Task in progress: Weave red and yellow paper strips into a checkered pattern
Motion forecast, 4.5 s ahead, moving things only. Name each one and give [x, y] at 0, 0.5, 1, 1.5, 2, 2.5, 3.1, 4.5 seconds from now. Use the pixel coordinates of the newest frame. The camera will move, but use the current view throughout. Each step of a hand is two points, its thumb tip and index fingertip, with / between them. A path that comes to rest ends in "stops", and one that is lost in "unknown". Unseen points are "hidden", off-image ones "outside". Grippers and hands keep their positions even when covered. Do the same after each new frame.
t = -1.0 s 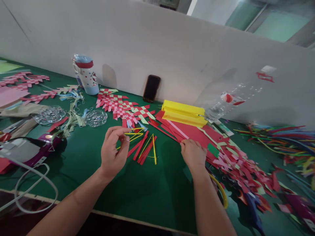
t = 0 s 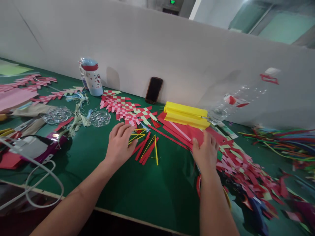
folded yellow paper strip: [156, 148] [152, 145] [151, 159] [152, 170] [135, 191] [128, 192] [128, 187] [157, 174]
folded red paper strip: [149, 151] [149, 151] [149, 151] [149, 151] [149, 151] [149, 151] [147, 153] [152, 162]
left hand: [134, 138]/[135, 127] [133, 138]/[134, 141] [141, 139]/[143, 137] [141, 153]/[142, 151] [124, 170]/[128, 169] [121, 171]/[126, 168] [120, 168]/[125, 165] [143, 169]/[144, 165]
right hand: [196, 138]/[202, 130] [157, 150]/[159, 155] [157, 151]/[156, 154] [165, 170]/[162, 158] [187, 170]/[183, 161] [151, 135]/[149, 132] [155, 143]/[153, 142] [158, 179]/[157, 178]

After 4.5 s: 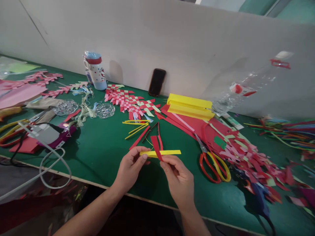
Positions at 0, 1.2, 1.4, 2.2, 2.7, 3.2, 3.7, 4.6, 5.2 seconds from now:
folded yellow paper strip: [161, 153] [159, 156] [157, 159] [135, 166] [143, 152] [144, 153] [142, 156] [153, 183] [138, 187]
folded red paper strip: [157, 148] [157, 142] [155, 144] [149, 154] [152, 162] [149, 162] [151, 160] [151, 162] [136, 160]
left hand: [148, 153]/[149, 151] [146, 155]/[148, 155] [147, 155]/[147, 156] [141, 149]/[140, 141] [147, 157]/[146, 148] [144, 155]/[146, 148] [145, 158]/[144, 149] [138, 171]/[141, 157] [124, 174]/[137, 170]
right hand: [162, 162]/[161, 161] [168, 164]/[166, 157] [163, 163]/[162, 153] [160, 163]/[157, 152] [149, 160]/[146, 159] [147, 170]/[143, 166] [152, 167]/[151, 163] [153, 159]/[154, 165] [139, 157]/[143, 161]

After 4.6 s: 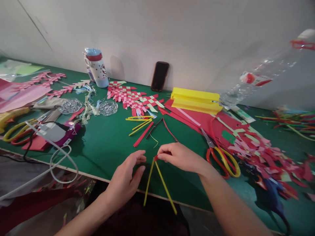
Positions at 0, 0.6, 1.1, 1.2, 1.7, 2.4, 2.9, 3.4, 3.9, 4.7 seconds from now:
folded yellow paper strip: [158, 178] [144, 183] [145, 184] [148, 183] [153, 169] [153, 168] [153, 169] [161, 174] stops
folded red paper strip: [156, 158] [141, 156] [149, 152] [152, 149] [153, 146] [153, 146] [153, 146] [147, 155] [147, 155] [153, 146]
left hand: [144, 166]/[146, 153] [129, 169]/[142, 165] [140, 181]/[144, 167] [142, 181]/[145, 166] [138, 174]/[147, 167] [141, 184]/[145, 166] [141, 183]/[147, 165] stops
right hand: [158, 155]/[159, 161] [144, 153]/[148, 157] [159, 147]/[158, 146] [164, 143]/[162, 137] [161, 174]/[155, 170] [161, 175]/[156, 170] [161, 175]/[156, 170] [150, 151]/[149, 150] [149, 149]/[153, 151] [159, 136]/[162, 137]

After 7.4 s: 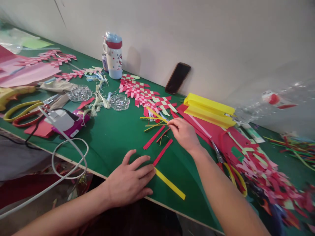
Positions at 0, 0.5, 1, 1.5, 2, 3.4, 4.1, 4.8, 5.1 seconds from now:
folded yellow paper strip: [158, 118] [195, 165] [195, 181] [187, 173] [184, 152] [183, 144] [192, 123] [191, 129] [191, 129]
creased red paper strip: [176, 127] [176, 127] [176, 127] [176, 127] [176, 127] [176, 127] [176, 127] [202, 142] [197, 173]
left hand: [153, 191]/[155, 171] [152, 190]/[154, 173] [152, 190]/[148, 179] [153, 190]/[156, 173] [153, 190]/[157, 173] [153, 191]/[156, 173] [153, 191]/[156, 174] [153, 191]/[157, 174] [155, 180]/[159, 172]
right hand: [170, 125]/[167, 126] [192, 177]/[194, 184] [190, 194]/[191, 200] [184, 186]/[184, 192] [183, 163]/[183, 167] [182, 156]/[181, 159] [187, 131]/[185, 128] [198, 129]/[198, 127] [196, 166]/[193, 166]

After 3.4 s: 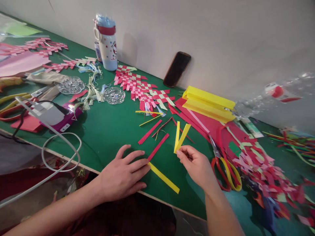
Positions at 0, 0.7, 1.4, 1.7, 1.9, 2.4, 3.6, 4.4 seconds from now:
folded yellow paper strip: [164, 178] [164, 178] [164, 178] [164, 178] [167, 181] [169, 183] [170, 176] [165, 175]
folded yellow paper strip: [180, 139] [190, 118] [190, 123] stops
creased red paper strip: [173, 120] [173, 120] [199, 136] [193, 168] [189, 176] [210, 195] [173, 198] [148, 183]
left hand: [147, 185]/[151, 168] [147, 185]/[151, 168] [147, 185]/[151, 168] [149, 174]/[154, 167] [152, 166]/[154, 167] [153, 165]/[152, 170] [150, 165]/[152, 170] [144, 172]/[150, 168]
right hand: [177, 151]/[178, 154] [184, 125]/[183, 122] [196, 123]/[196, 121] [191, 161]/[189, 160] [189, 171]/[183, 165] [197, 189]/[191, 187] [175, 194]/[166, 186] [153, 185]/[147, 181]

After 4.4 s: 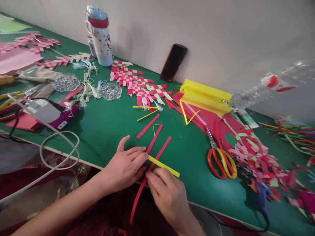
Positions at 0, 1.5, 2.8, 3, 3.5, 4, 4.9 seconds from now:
folded yellow paper strip: [164, 167] [162, 166] [156, 161] [155, 161] [159, 163] [153, 161] [157, 163]
creased red paper strip: [148, 174] [162, 142] [160, 143] stops
right hand: [153, 176]/[146, 172] [168, 158]/[165, 147] [158, 162]/[155, 157] [155, 163]/[153, 154] [154, 165]/[149, 160] [153, 160]/[153, 160] [161, 155]/[157, 146]

